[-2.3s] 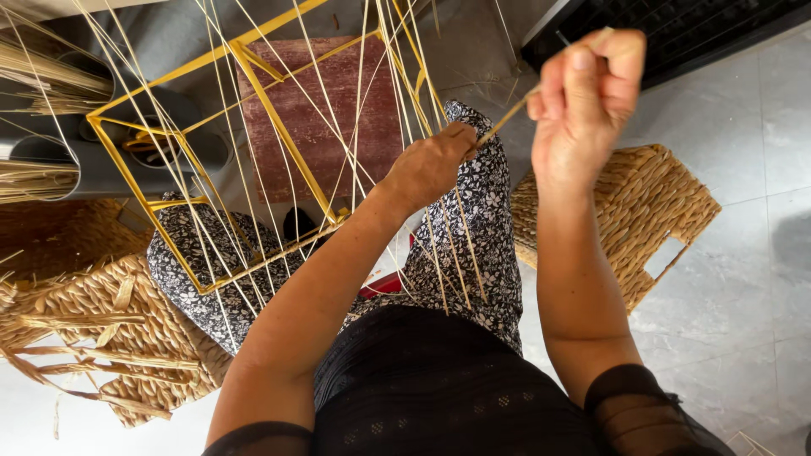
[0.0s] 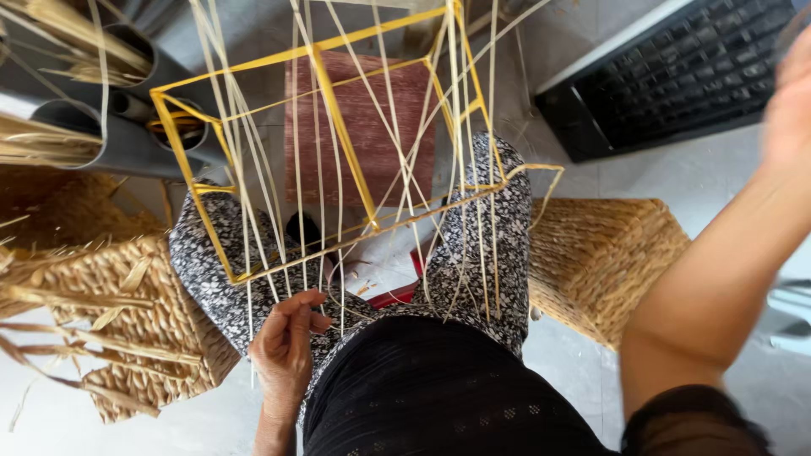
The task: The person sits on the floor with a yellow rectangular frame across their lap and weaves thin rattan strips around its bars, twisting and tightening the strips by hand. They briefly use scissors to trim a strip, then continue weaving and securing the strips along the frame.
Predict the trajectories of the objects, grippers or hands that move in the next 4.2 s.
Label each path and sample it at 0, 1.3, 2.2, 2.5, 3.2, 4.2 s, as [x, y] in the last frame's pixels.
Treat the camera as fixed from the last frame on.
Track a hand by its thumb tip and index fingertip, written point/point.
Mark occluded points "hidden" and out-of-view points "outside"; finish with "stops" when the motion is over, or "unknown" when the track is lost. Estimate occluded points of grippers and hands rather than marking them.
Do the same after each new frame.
metal scissors: hidden [536, 225] [488, 227] [482, 234] [545, 226] [477, 258]
left hand: [303, 306]/[314, 295] [330, 301]/[337, 294] [374, 293]/[381, 266] [391, 301]/[402, 291] [386, 306]/[378, 289] [416, 216]/[423, 220]
right hand: outside [522, 234]/[530, 215] [463, 249]/[481, 218] [462, 248]/[475, 222] [531, 245]/[549, 218] [482, 297]/[493, 253]

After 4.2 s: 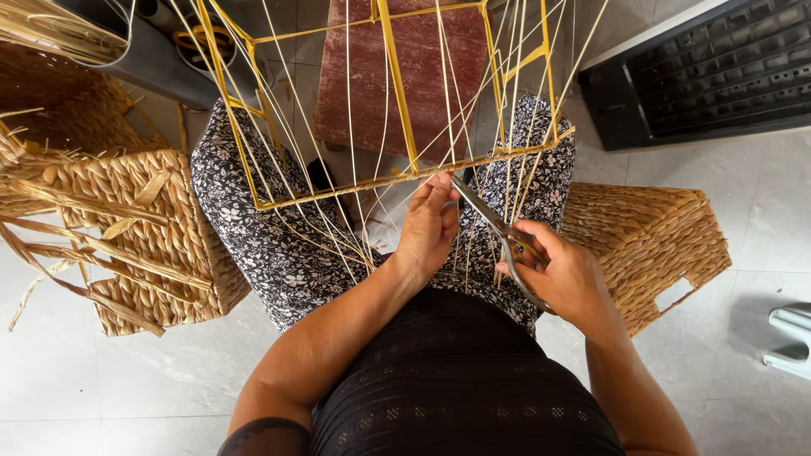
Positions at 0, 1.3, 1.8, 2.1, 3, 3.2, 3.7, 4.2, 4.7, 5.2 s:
metal scissors: [499, 228] [506, 228] [522, 222] [509, 216] [515, 202] [507, 203] [475, 191] [624, 183] [625, 266] hidden
left hand: [441, 177]/[448, 183] [443, 179]/[448, 189] [444, 258]/[447, 260] [295, 232]/[257, 208] [466, 234]/[484, 228] [444, 261]/[451, 235] [418, 227]/[442, 226] [354, 284]/[366, 245] [327, 279]/[338, 241] [368, 282]/[370, 245]
right hand: [498, 268]/[516, 226] [507, 262]/[523, 220] [516, 253]/[516, 223] [501, 236]/[502, 212] [508, 223]/[511, 193] [499, 226]/[501, 199] [469, 211]/[473, 187] [603, 196]/[629, 178] [596, 273]/[625, 274] [590, 192]/[601, 174]

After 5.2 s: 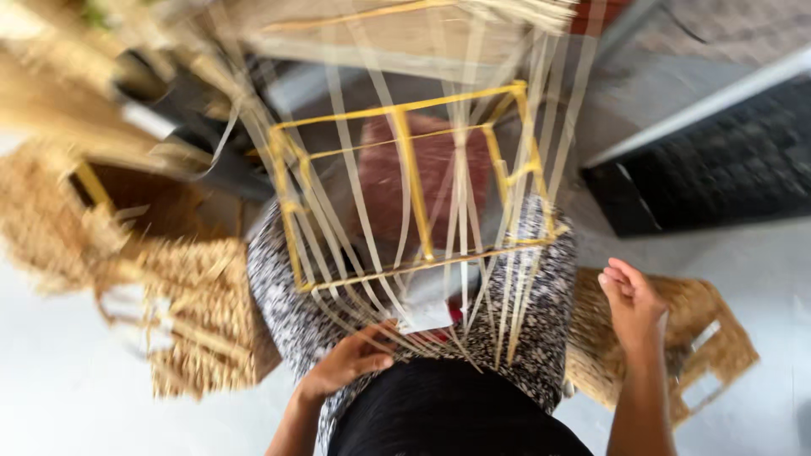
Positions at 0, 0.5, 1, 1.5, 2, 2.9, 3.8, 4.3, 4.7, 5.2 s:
yellow rectangular frame with thin rattan spokes: [412, 184] [424, 168] [436, 167] [443, 166] [445, 165] [446, 162] [450, 160] [461, 156] [426, 171] [426, 171]
bunch of dried flat strips: [146, 317] [146, 317] [155, 301] [155, 303] [129, 315] [110, 306] [164, 267] [184, 268] [175, 274] [187, 275]
left hand: [389, 360]/[392, 323] [331, 326]/[335, 307] [184, 331]/[177, 338] [196, 309]/[190, 323] [175, 318]/[178, 317] [145, 290]/[112, 285] [221, 274]/[239, 279] [218, 286]/[228, 284] [210, 297]/[207, 296] [234, 304]/[227, 299]
right hand: [605, 277]/[614, 260] [578, 216]/[594, 191] [582, 214]/[605, 188] [584, 215]/[609, 187] [583, 215]/[608, 188] [575, 217]/[598, 186] [579, 215]/[603, 185] [598, 216]/[611, 192] [621, 202]/[628, 180] [308, 281]/[288, 268]

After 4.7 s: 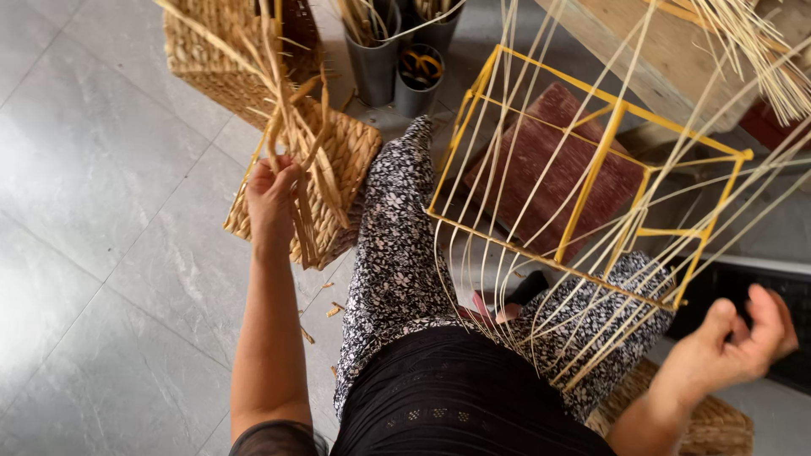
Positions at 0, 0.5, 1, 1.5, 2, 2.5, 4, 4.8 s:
bunch of dried flat strips: [289, 127] [298, 135] [303, 143] [288, 118] [298, 132] stops
long flat tan strip: hidden [287, 63] [341, 99] [679, 216] [617, 242] [594, 250] [504, 368] [505, 333]
left hand: [292, 165]/[289, 163] [309, 184]/[304, 176] [343, 218]/[345, 210] [277, 182]/[270, 167] [310, 198]/[284, 173] [420, 198]/[426, 191] [424, 237]/[432, 220] [436, 222]/[434, 215]
right hand: [724, 309]/[749, 295] [402, 206]/[390, 183] [352, 174]/[350, 176] [753, 229]/[751, 222] [605, 234]/[605, 229] [554, 239]/[553, 238] [458, 288]/[456, 280] [499, 243]/[498, 240]

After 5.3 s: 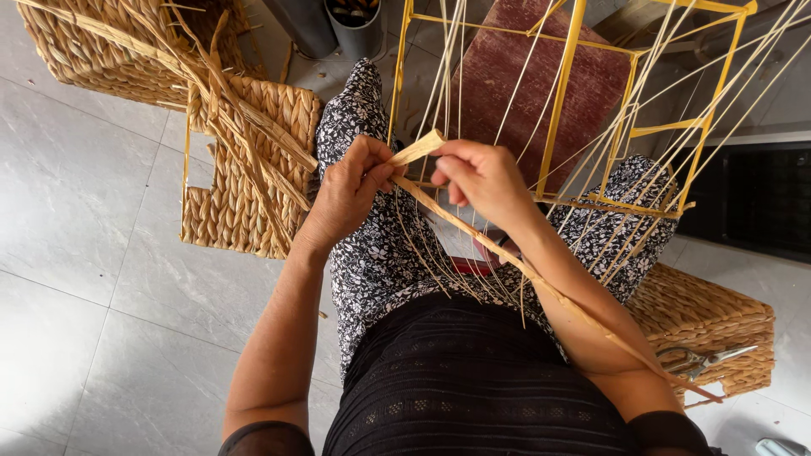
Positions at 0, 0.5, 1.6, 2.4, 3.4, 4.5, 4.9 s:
long flat tan strip: [513, 262] [517, 279] [569, 232] [555, 54] [531, 187] [556, 179] [549, 182]
left hand: [387, 164]/[386, 162] [409, 149]/[405, 150] [414, 163]/[419, 154] [413, 161]/[412, 159] [416, 147]/[425, 150] [438, 180]/[441, 174] [435, 165]/[429, 166]
right hand: [443, 163]/[432, 151] [415, 163]/[414, 151] [480, 213]/[475, 210] [451, 123]/[447, 125] [468, 189]/[487, 189] [471, 182]/[466, 174] [463, 163]/[455, 146]

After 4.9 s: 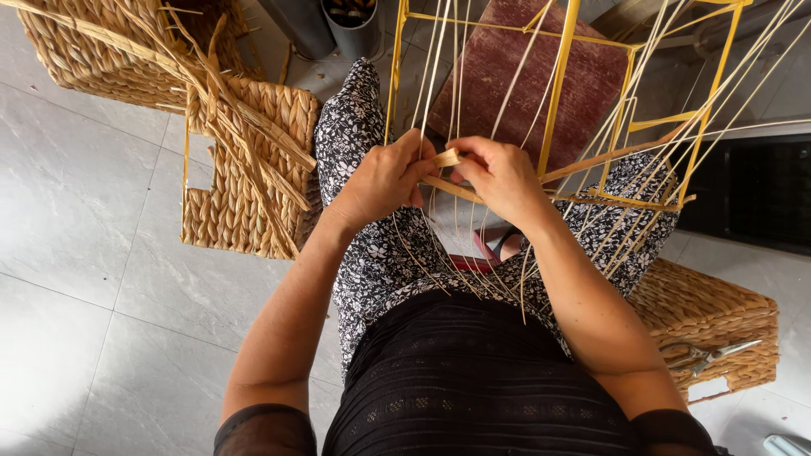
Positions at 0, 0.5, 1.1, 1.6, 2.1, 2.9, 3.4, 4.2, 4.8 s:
long flat tan strip: [547, 179] [555, 175] [546, 181] [490, 228] [502, 238] stops
flat tan strip with tapered tip: hidden hidden hidden hidden [222, 138] [583, 159] [604, 205] [549, 201] [567, 196]
left hand: [433, 163]/[428, 165] [439, 170]/[442, 168] [442, 144]/[442, 156] [365, 143]/[355, 129] [239, 164]/[241, 174] [427, 249]/[432, 233] [425, 204]/[436, 181] [380, 173]/[383, 167] [436, 163]/[430, 153]
right hand: [461, 161]/[453, 144] [459, 171]/[467, 157] [483, 210]/[494, 200] [533, 259]/[526, 248] [556, 230]/[551, 204] [574, 149]/[540, 152] [636, 226]/[606, 241] [499, 195]/[497, 180] [468, 178]/[472, 174]

